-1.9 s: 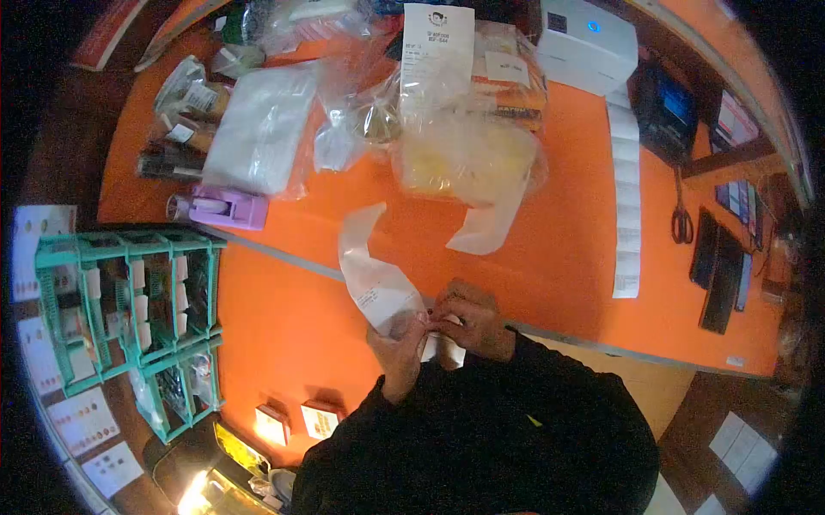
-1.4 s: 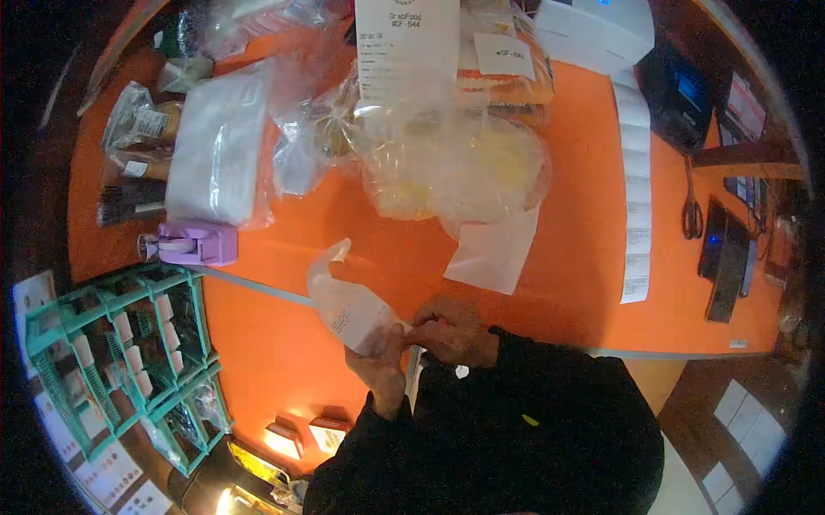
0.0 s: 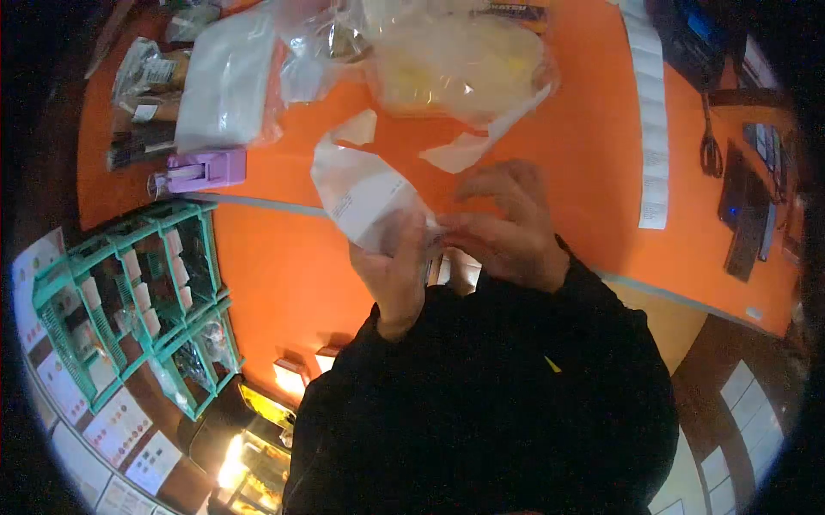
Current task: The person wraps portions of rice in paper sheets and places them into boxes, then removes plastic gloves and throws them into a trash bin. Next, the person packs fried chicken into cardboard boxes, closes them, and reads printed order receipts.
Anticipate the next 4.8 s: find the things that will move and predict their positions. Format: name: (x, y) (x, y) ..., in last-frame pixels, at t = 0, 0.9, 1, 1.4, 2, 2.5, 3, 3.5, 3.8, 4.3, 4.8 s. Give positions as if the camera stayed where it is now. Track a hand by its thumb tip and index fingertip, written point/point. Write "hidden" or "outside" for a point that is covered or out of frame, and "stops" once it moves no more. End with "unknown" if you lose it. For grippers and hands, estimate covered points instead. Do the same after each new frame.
translucent label backing strip: (358, 191) (326, 224) (323, 225) (312, 212) (355, 205) (372, 264) (385, 305) (286, 318) (239, 323) stops
small white order number sticker: (391, 225) (529, 47) (531, 43) (523, 46) hidden hidden hidden hidden hidden hidden hidden
long strip of printed order labels: (651, 116) (651, 116) (651, 116) (651, 116) (595, 181) (250, 421) (179, 481) (182, 500) (192, 482) (259, 489) (267, 489)
left hand: (414, 218)/(386, 201) (352, 229)/(336, 220) (350, 232)/(336, 222) (352, 237)/(343, 220) (350, 287)/(339, 261) (416, 343)/(413, 333) (353, 333)/(350, 339) (227, 339)/(227, 339) (233, 494)/(191, 469) outside/(237, 489) outside/(242, 488)
right hand: (456, 235)/(453, 220) (541, 41)/(555, 26) (536, 40)/(549, 20) (635, 56)/(643, 52) (648, 149)/(657, 121) (147, 394)/(96, 329) (87, 450)/(65, 423) (118, 488)/(99, 470) (145, 495)/(123, 477) (160, 488)/(132, 465) (160, 488)/(137, 471)

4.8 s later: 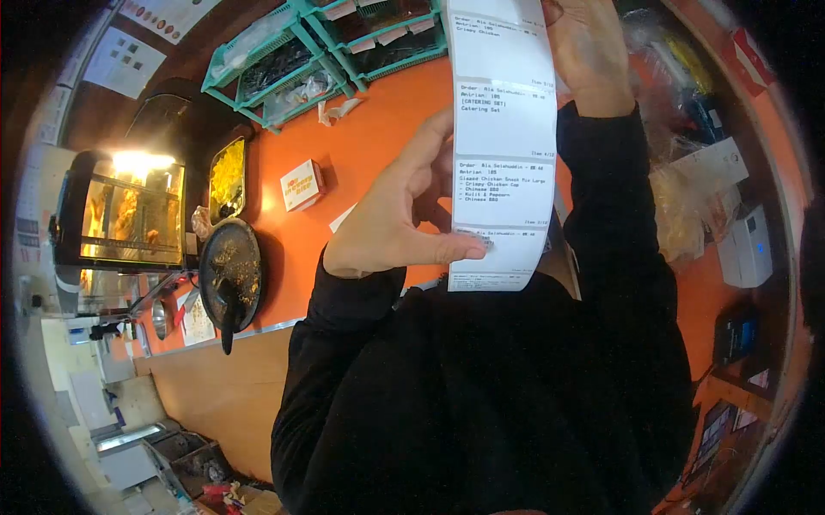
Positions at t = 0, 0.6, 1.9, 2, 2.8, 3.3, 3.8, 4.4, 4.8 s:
long strip of printed order labels: (504, 144) (381, 112) (282, 186) (266, 191) (178, 250) (215, 250) (222, 250) (214, 288) (217, 260)
white printed item sticker: hidden hidden hidden hidden hidden (199, 251) (207, 253) (353, 229) (331, 232)
left hand: (490, 253)/(472, 100) (243, 61)/(386, 1) (114, 139)/(162, 61) (106, 152)/(146, 79) (159, 235)/(159, 200) (198, 228)/(184, 216) (208, 238)/(195, 230) (164, 274)/(158, 272) (179, 259)/(186, 245)
right hand: outside (461, 170)/(437, 153) (424, 254)/(407, 244) (411, 255)/(394, 247) (187, 233)/(174, 215) (227, 242)/(222, 238) (230, 249)/(227, 239) (358, 225)/(364, 219) (300, 212)/(307, 210)

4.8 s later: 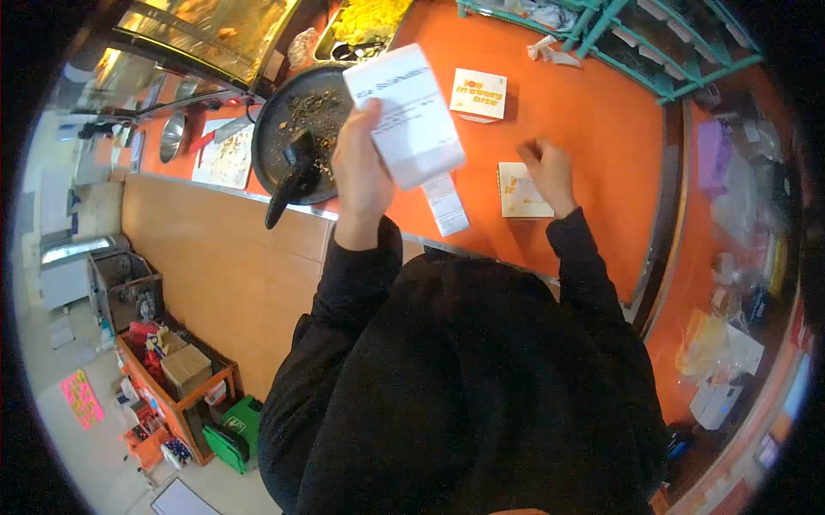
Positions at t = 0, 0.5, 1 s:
long strip of printed order labels: (418, 142) (410, 139) (395, 151)
left hand: (365, 102)/(384, 87) (403, 106)/(395, 86) (392, 134)/(361, 100)
right hand: (521, 149)/(526, 152) (435, 133)/(434, 101) (419, 163)/(429, 165)

